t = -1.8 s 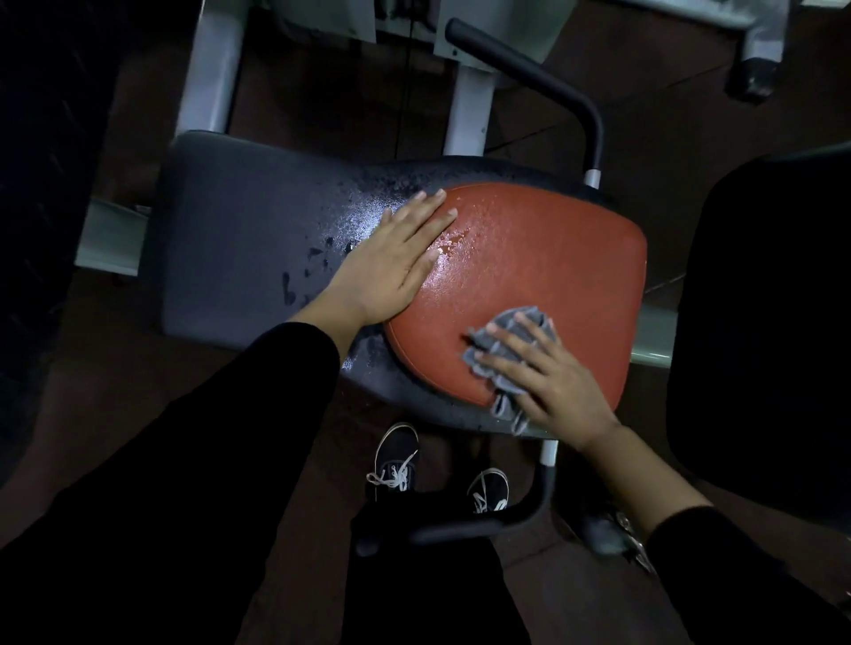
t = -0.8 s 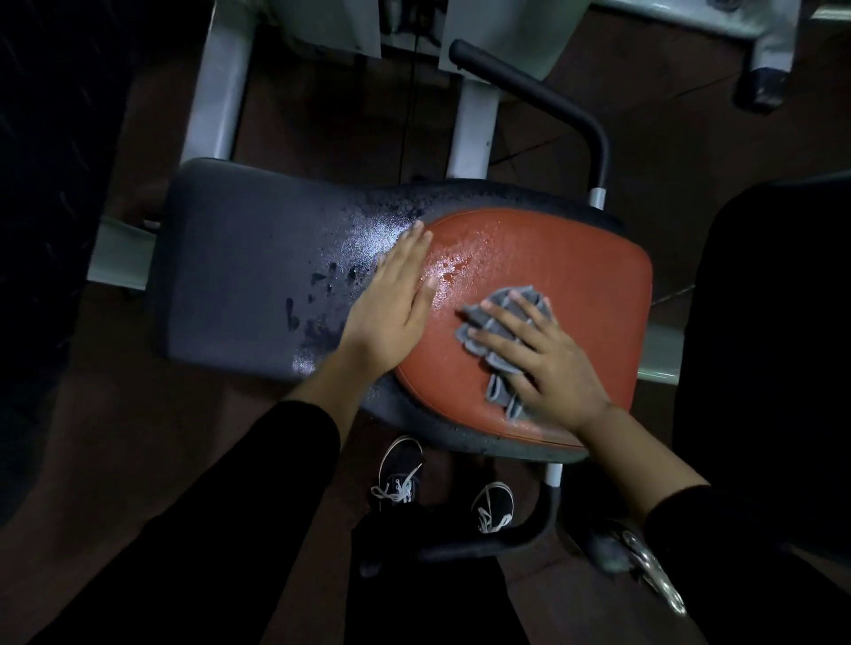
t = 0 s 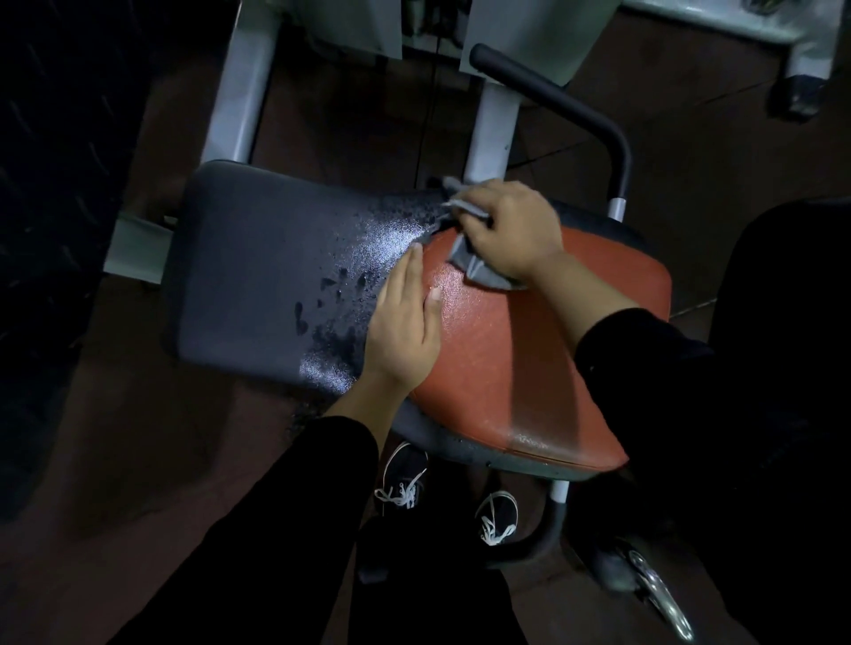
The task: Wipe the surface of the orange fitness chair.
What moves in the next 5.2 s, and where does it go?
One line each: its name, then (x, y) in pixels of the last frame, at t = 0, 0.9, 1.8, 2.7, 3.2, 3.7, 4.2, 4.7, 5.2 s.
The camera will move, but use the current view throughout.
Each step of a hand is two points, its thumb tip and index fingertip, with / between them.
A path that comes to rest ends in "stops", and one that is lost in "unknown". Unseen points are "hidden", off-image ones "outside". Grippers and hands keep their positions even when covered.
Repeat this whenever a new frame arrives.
small grey towel: (479, 237) (530, 252) (472, 262) (424, 270) (492, 249) (488, 354) (659, 509) outside outside
left hand: (434, 284)/(415, 247) (427, 285)/(416, 247) (365, 275)/(371, 234) (364, 274)/(370, 233) (366, 273)/(371, 233) (397, 302)/(397, 258) (618, 517)/(626, 400) outside unknown
right hand: (460, 211)/(453, 202) (517, 252)/(521, 228) (455, 263)/(452, 235) (399, 269)/(397, 244) (474, 245)/(469, 213) (494, 377)/(463, 325) (674, 512)/(676, 418) outside outside

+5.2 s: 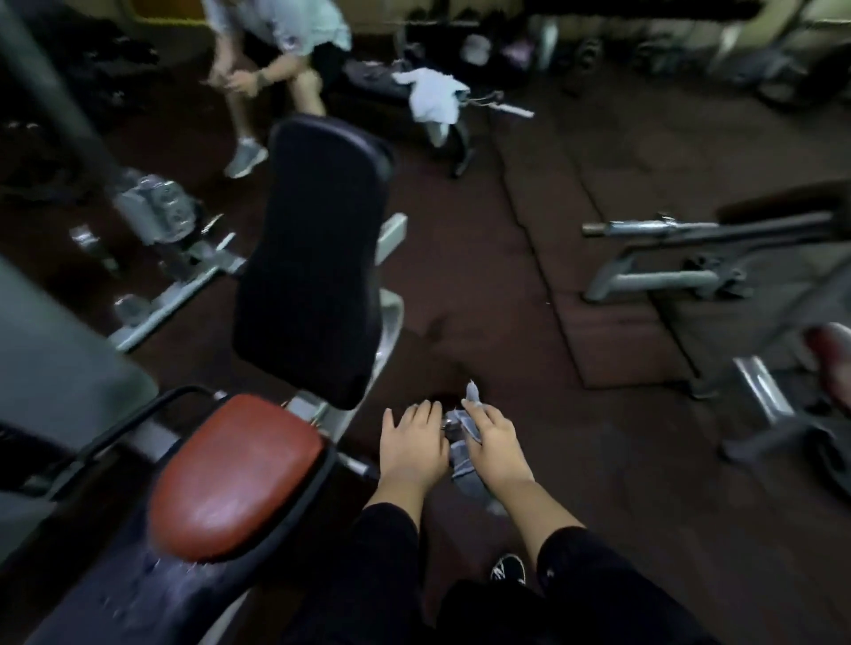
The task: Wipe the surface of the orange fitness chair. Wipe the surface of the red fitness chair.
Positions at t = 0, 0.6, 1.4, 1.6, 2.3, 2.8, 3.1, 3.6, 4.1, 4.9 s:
small grey towel: (468, 446) (806, 530) outside outside outside outside outside outside outside outside
left hand: (442, 428)/(438, 394) (788, 482)/(784, 450) outside outside outside outside outside outside outside outside
right hand: (469, 432)/(465, 401) (804, 500)/(807, 490) outside outside outside outside outside outside outside outside

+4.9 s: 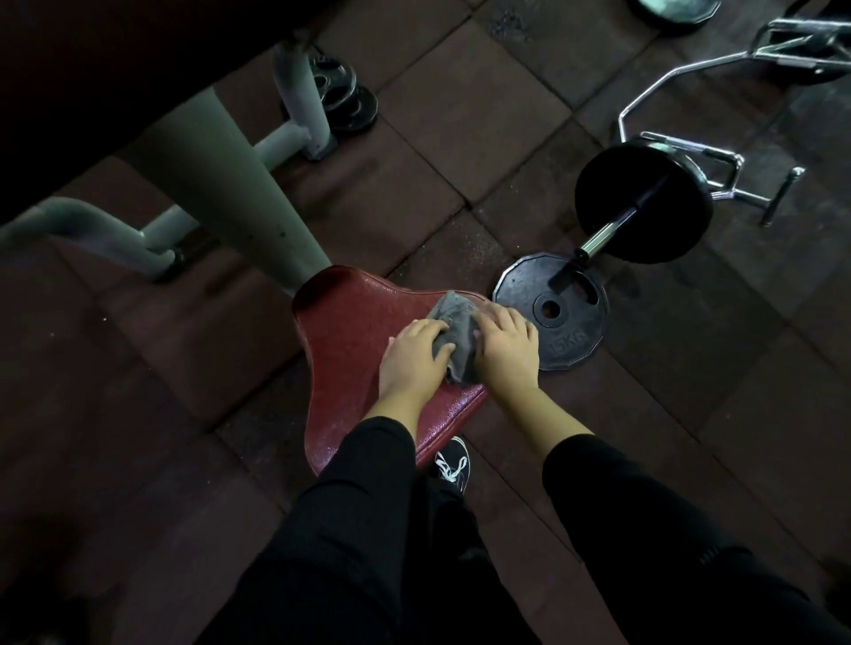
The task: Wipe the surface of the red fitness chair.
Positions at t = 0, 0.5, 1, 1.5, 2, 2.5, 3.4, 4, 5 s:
small grey towel: (460, 335) (456, 331) (446, 295) (447, 330) (456, 355) (496, 341) (434, 320) (367, 309) (384, 292)
left hand: (447, 340)/(442, 319) (410, 342)/(404, 308) (392, 341)/(386, 306) (392, 342)/(388, 307) (392, 341)/(386, 306) (392, 342)/(388, 307) (365, 370)/(323, 358) (356, 378)/(324, 361) (360, 377)/(323, 361)
right hand: (476, 331)/(475, 313) (427, 355)/(433, 320) (428, 301)/(431, 285) (421, 339)/(423, 314) (433, 368)/(435, 337) (482, 364)/(486, 334) (423, 345)/(403, 326) (343, 323)/(321, 308) (356, 289)/(345, 267)

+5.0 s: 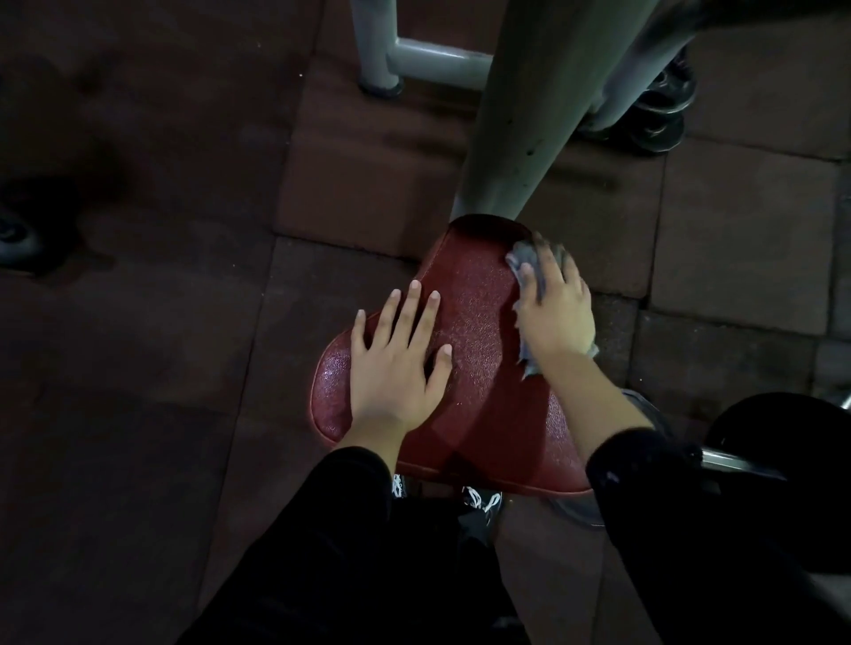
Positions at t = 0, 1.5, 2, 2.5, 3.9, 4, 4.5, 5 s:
small grey towel: (543, 301) (457, 291) (470, 237) (450, 246) (442, 387) (443, 432) (427, 420) (435, 411)
left hand: (441, 345)/(428, 295) (408, 351)/(382, 305) (408, 349)/(372, 302) (407, 350)/(373, 302) (370, 363)/(375, 325) stops
right hand: (526, 271)/(537, 242) (405, 307)/(411, 286) (426, 233)/(433, 227) (413, 246)/(419, 245) (406, 395)/(401, 356) (414, 452)/(398, 414) (394, 441)/(380, 402) (404, 425)/(392, 385)

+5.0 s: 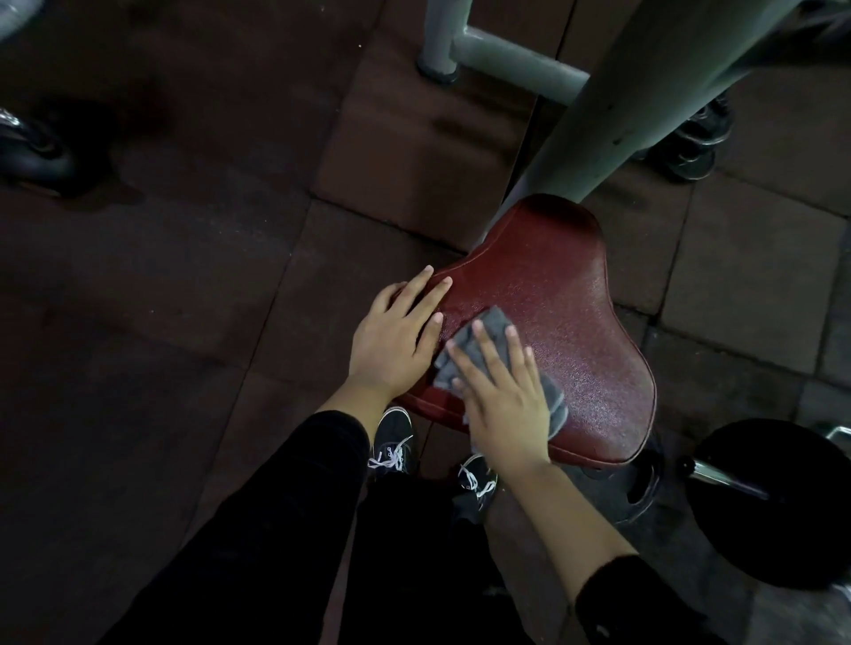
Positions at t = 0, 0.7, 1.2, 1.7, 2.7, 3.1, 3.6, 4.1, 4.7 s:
small grey towel: (495, 367) (511, 395) (525, 275) (479, 326) (464, 303) (510, 315) (441, 363) (418, 346) (432, 344)
left hand: (438, 313)/(446, 279) (438, 312)/(439, 276) (421, 320)/(380, 289) (387, 328)/(375, 303) (384, 327)/(380, 304) (380, 330)/(380, 311) (354, 346)/(373, 326) (358, 350)/(379, 337) (363, 354)/(374, 332)
right hand: (463, 377)/(455, 339) (484, 422)/(464, 386) (486, 271)/(474, 244) (452, 333)/(428, 304) (431, 304)/(408, 275) (479, 330)/(456, 296) (417, 395)/(386, 372) (380, 355)/(357, 328) (396, 351)/(373, 324)

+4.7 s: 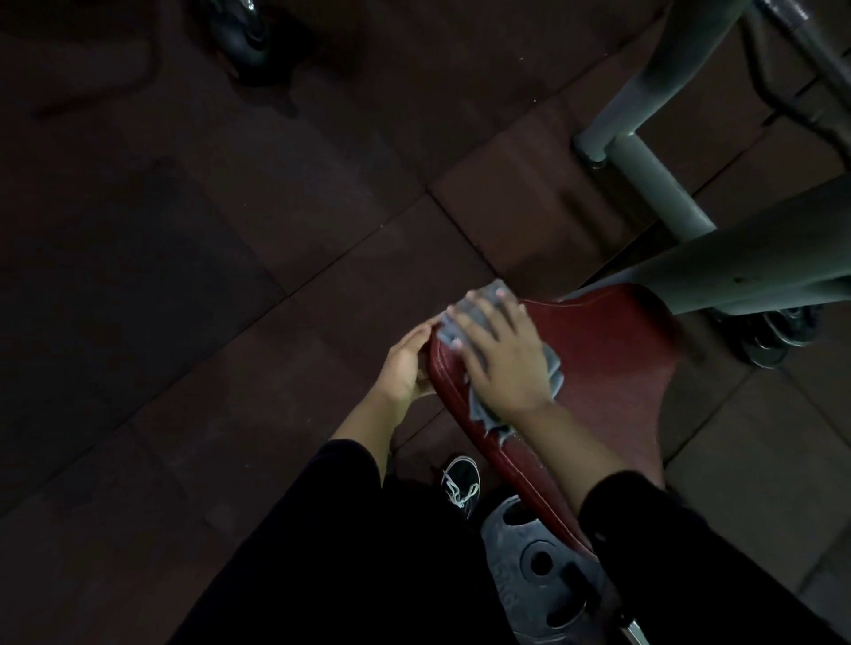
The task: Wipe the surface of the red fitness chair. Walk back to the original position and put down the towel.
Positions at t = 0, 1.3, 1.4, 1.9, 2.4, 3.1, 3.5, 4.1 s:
small grey towel: (496, 352) outside outside outside outside hidden hidden hidden
left hand: (431, 328)/(449, 316) outside outside unknown
right hand: (464, 340)/(456, 308) outside outside unknown

